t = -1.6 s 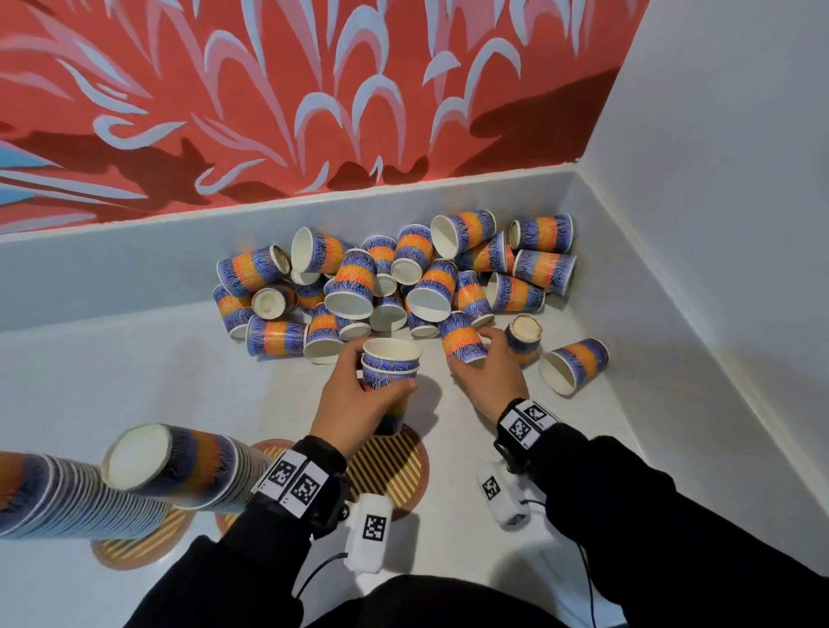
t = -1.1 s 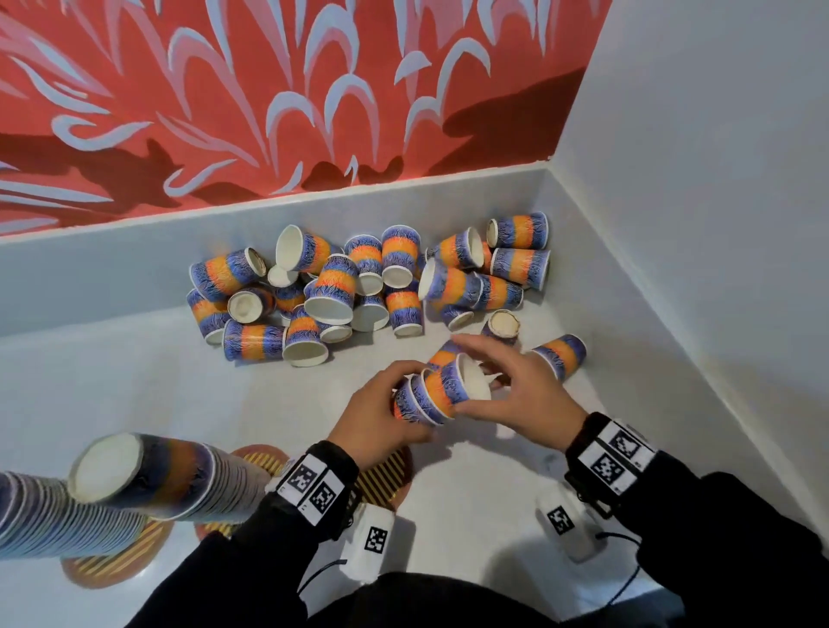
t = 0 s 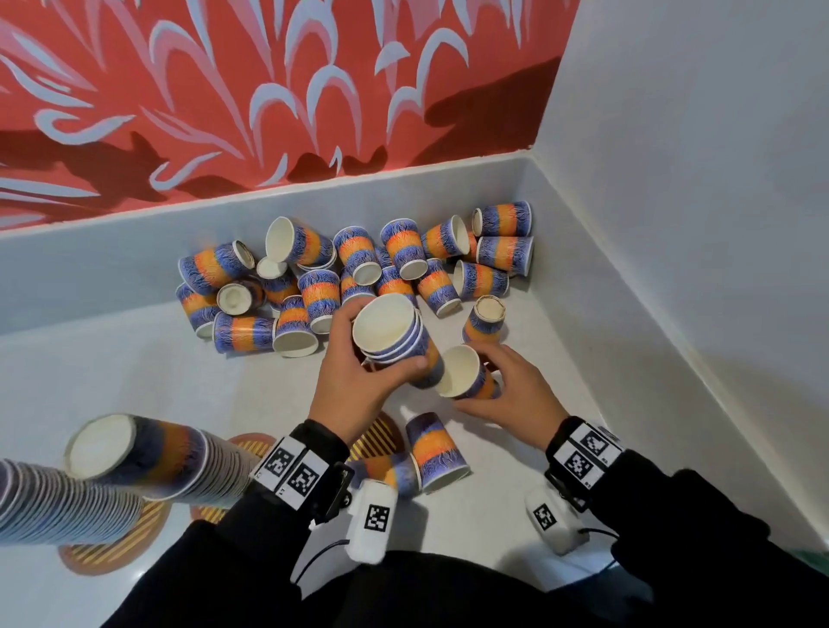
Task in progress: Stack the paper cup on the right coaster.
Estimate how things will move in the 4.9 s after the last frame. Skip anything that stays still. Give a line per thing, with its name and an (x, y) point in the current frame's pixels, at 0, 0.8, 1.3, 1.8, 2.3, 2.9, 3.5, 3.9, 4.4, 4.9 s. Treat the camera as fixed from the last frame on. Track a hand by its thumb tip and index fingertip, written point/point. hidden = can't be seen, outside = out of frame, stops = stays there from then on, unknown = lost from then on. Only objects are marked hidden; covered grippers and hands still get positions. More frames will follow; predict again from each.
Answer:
short stack of blue-orange paper cups: (399, 342) (386, 410) (351, 415) (354, 438) (356, 446) stops
blue-orange paper cup: (468, 373) (424, 407) (357, 406) (351, 433) (347, 435) hidden hidden hidden hidden hidden
blue-orange paper cup: (435, 449) (435, 449) (445, 437) (441, 424) (432, 396) (477, 354) (341, 401) hidden hidden hidden
blue-orange paper cup: (389, 474) (389, 474) (389, 474) (389, 474) (405, 499) (343, 387) hidden hidden hidden hidden
blue-orange paper cup: (365, 353) (365, 353) (365, 353) (365, 353) (365, 353) (365, 353) (365, 353) (365, 353) (388, 364) (397, 308)
blue-orange paper cup: (484, 320) (484, 320) (484, 320) (484, 320) (484, 320) (484, 320) (484, 320) (484, 320) (481, 324) (462, 327)
left hand: (421, 363)/(379, 307) (384, 444)/(397, 370) (357, 458)/(339, 393) (369, 479)/(349, 406) (406, 503)/(407, 465) (373, 422)/(343, 347) (288, 362)/(274, 312) (406, 373)/(402, 320) (406, 368)/(393, 342) (409, 294)/(392, 259)
right hand: (456, 404)/(462, 351) (412, 417)/(410, 358) (428, 446)/(438, 397) (434, 427)/(441, 378) (427, 395)/(443, 355) (476, 358)/(502, 321) (344, 422)/(357, 349) (436, 350)/(449, 321) (470, 331)/(480, 304) (460, 324)/(482, 295)

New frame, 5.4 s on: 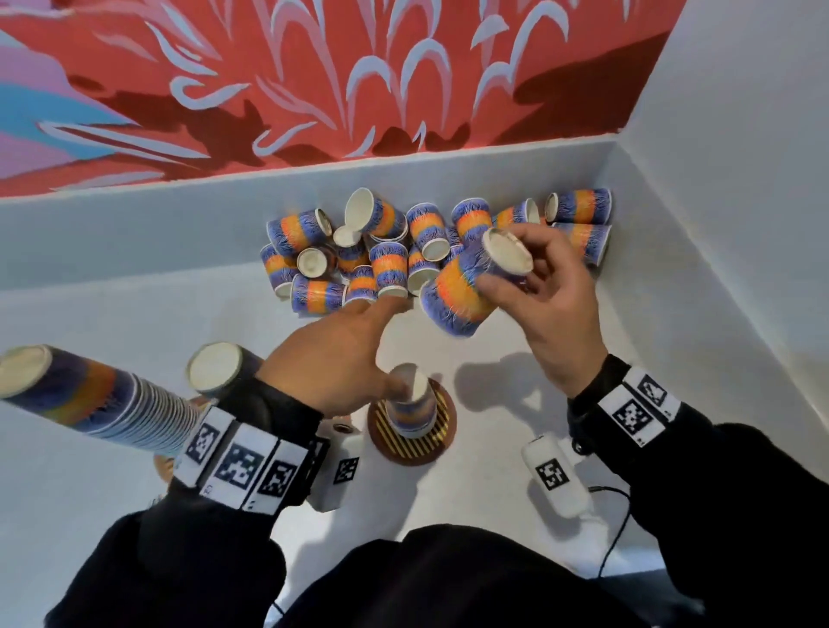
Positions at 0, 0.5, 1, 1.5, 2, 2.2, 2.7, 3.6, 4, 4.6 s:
blue-orange paper cup: (473, 282) (410, 395) stops
blue-orange paper cup: (299, 230) (299, 230) (299, 230) (299, 230) (299, 230) (299, 235) (314, 176) (445, 186) (292, 103) (298, 173)
blue-orange paper cup: (373, 214) (373, 214) (373, 214) (373, 214) (366, 217) (354, 224) (350, 154) (433, 216) (274, 152) (237, 209)
blue-orange paper cup: hidden hidden hidden hidden (385, 228) (377, 222) (382, 211) (432, 241) (271, 176) (227, 227)
blue-orange paper cup: (390, 268) (390, 268) (390, 268) (390, 268) (390, 268) (390, 268) (390, 268) (390, 268) (390, 268) (368, 274)
left hand: (414, 384)/(411, 302) (268, 240)/(262, 201) (285, 98)/(283, 94) (306, 286)/(299, 278) (296, 282)/(304, 283) (288, 252)/(300, 247) (300, 133)/(311, 124) (438, 206)/(421, 73) (315, 181)/(277, 111) (276, 227)/(251, 180)
right hand: (480, 282)/(503, 241) (387, 388)/(403, 320) (387, 176)/(404, 145) (376, 266)/(401, 265) (364, 249)/(394, 233) (362, 245)/(381, 226) (371, 231)/(396, 206) (446, 219)/(459, 184) (389, 235)/(394, 224) (399, 265)/(391, 262)

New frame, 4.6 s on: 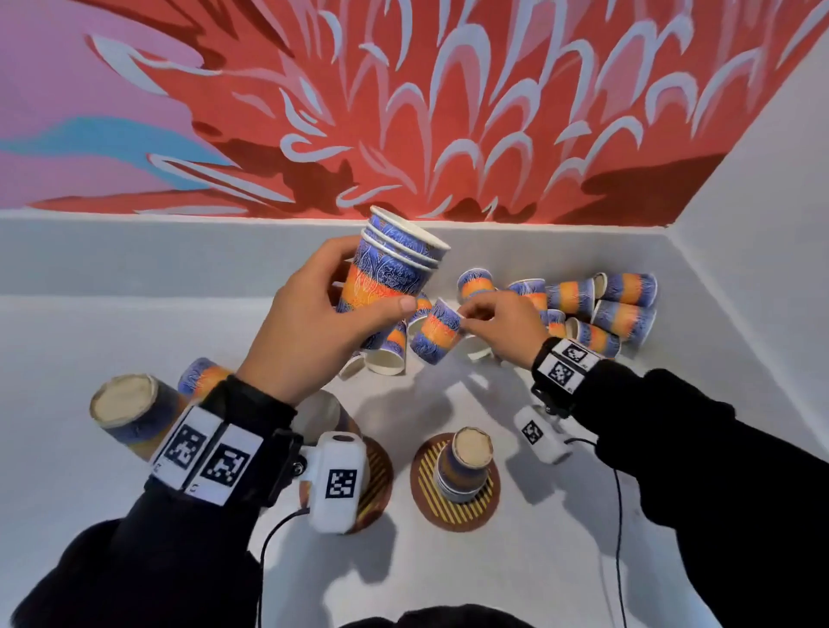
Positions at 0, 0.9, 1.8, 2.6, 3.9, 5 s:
blue-orange paper cup: (386, 278) (369, 356) (468, 420) (498, 390) (479, 484) hidden
blue-orange paper cup: (380, 295) (360, 357) (457, 410) (486, 382) (481, 478) hidden
blue-orange paper cup: (437, 331) (464, 326) (550, 444) (555, 417) hidden hidden
blue-orange paper cup: (203, 378) (203, 378) (203, 378) (203, 378) (203, 378) (257, 358)
blue-orange paper cup: (358, 342) (358, 342) (358, 342) (358, 342) (358, 342) (328, 338)
left hand: (411, 297)/(387, 248) (396, 402)/(404, 309) (482, 441)/(486, 366) (510, 395)/(461, 339) (239, 221)/(230, 149) (231, 349)/(229, 343)
right hand: (464, 326)/(459, 322) (515, 345)/(519, 328) (536, 441)/(517, 439) (559, 409)/(521, 380) (467, 289)/(453, 283) (318, 341)/(345, 334)

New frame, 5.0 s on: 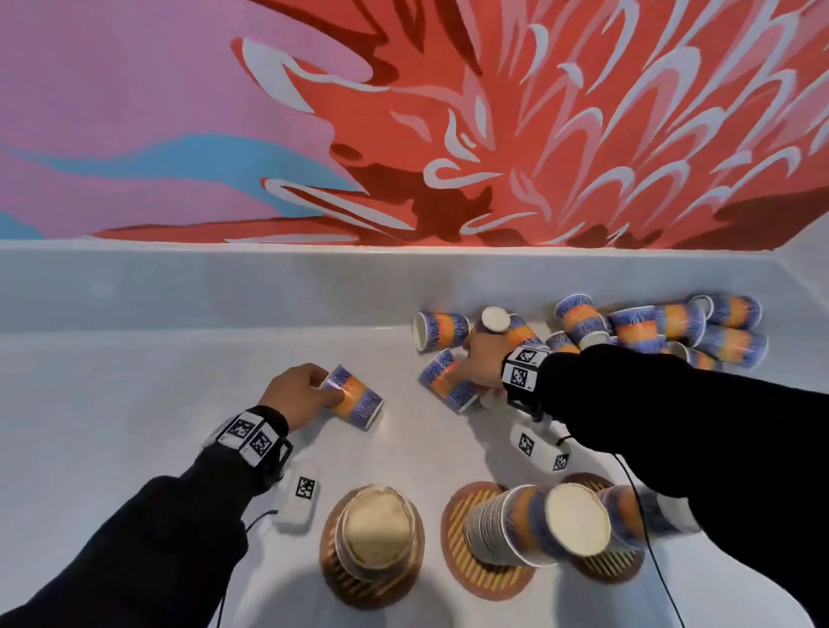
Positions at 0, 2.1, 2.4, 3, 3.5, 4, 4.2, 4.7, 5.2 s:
blue-orange paper cup: (449, 379) (623, 373) (768, 438) (786, 443) (669, 512) (669, 512) (669, 512) hidden hidden
blue-orange paper cup: (440, 330) (686, 262) (747, 343) hidden hidden hidden hidden hidden hidden
blue-orange paper cup: (482, 372) (482, 372) (482, 372) (482, 372) (482, 372) (482, 372) (482, 372) (473, 400) (502, 322)
blue-orange paper cup: (535, 346) (535, 346) (535, 346) (535, 346) (535, 346) (535, 346) (535, 346) (524, 350) (562, 320)
left hand: (338, 395)/(330, 385) (722, 299)/(744, 255) outside outside outside (600, 303)/(598, 260) (510, 355)/(531, 326) (506, 396)/(517, 387) (527, 349)/(527, 313)
right hand: (442, 384)/(464, 373) (632, 409)/(663, 311) outside outside (788, 446)/(767, 397) (621, 324)/(606, 293) (580, 339)/(551, 323) (526, 362)/(505, 347) (571, 346)/(566, 306)

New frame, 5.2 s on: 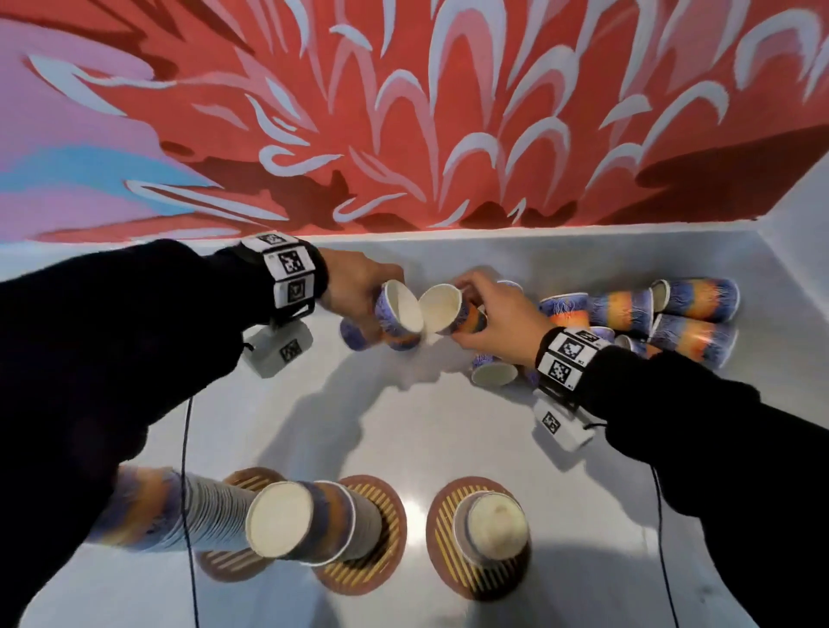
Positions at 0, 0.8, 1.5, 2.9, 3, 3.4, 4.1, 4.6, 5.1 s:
blue-orange paper cup: (398, 312) (526, 289) (506, 316) hidden hidden hidden hidden hidden hidden
blue-orange paper cup: (449, 309) (501, 331) (511, 345) (565, 466) (547, 475) (495, 518) stops
blue-orange paper cup: (402, 320) (402, 323) (434, 265) (481, 483) hidden hidden hidden hidden hidden
blue-orange paper cup: (512, 321) (512, 321) (512, 321) (512, 321) (512, 321) (512, 321) (512, 321) (512, 312) (526, 333)
blue-orange paper cup: hidden hidden hidden hidden hidden (566, 401) (566, 401) (540, 357) (539, 393)
left hand: (377, 339)/(393, 301) (401, 328)/(430, 274) (416, 284)/(422, 265) (544, 592)/(571, 445) (538, 596)/(558, 464) (519, 620)/(516, 465) (630, 297)/(605, 235) (530, 313)/(494, 285) (520, 343)/(510, 299)
right hand: (447, 338)/(453, 294) (492, 340)/(505, 314) (495, 362)/(521, 307) (662, 579)/(670, 428) (613, 578)/(628, 449) (496, 591)/(496, 486) (594, 343)/(613, 316) (523, 377)/(536, 378) (536, 423)/(548, 399)

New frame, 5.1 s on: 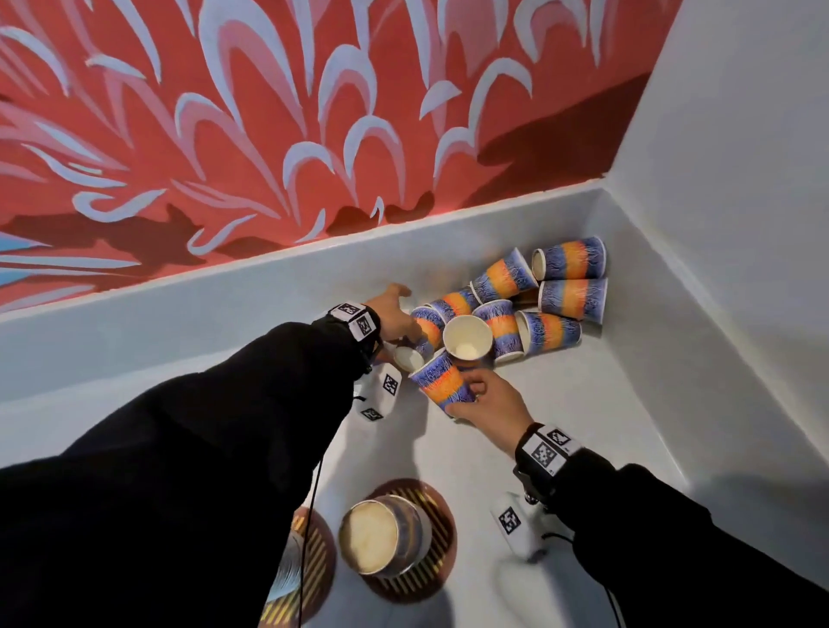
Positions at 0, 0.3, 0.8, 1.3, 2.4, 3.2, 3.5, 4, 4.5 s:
blue-orange paper cup: (425, 326) (435, 327) (433, 365) hidden hidden hidden hidden hidden hidden
blue-orange paper cup: (443, 383) (449, 387) (446, 390) (444, 392) (458, 400) (456, 364) (453, 367) (469, 364) (486, 379)
blue-orange paper cup: (408, 359) (393, 360) (369, 362) (347, 363) (418, 361) (390, 337) (385, 342) (405, 332) (397, 329)
left hand: (418, 337)/(405, 295) (440, 350)/(421, 325) (410, 311)/(402, 320) (356, 360)/(341, 335) (474, 321)/(461, 328) (471, 320)/(453, 302) (478, 303)/(458, 286) (422, 298)/(398, 303) (384, 368)/(405, 309)
right hand: (446, 413)/(457, 385) (451, 416)/(464, 392) (447, 416)/(458, 394) (445, 422)/(458, 393) (454, 426)/(470, 382) (453, 392)/(469, 348) (451, 397)/(465, 352) (467, 396)/(486, 358) (485, 412)/(504, 374)

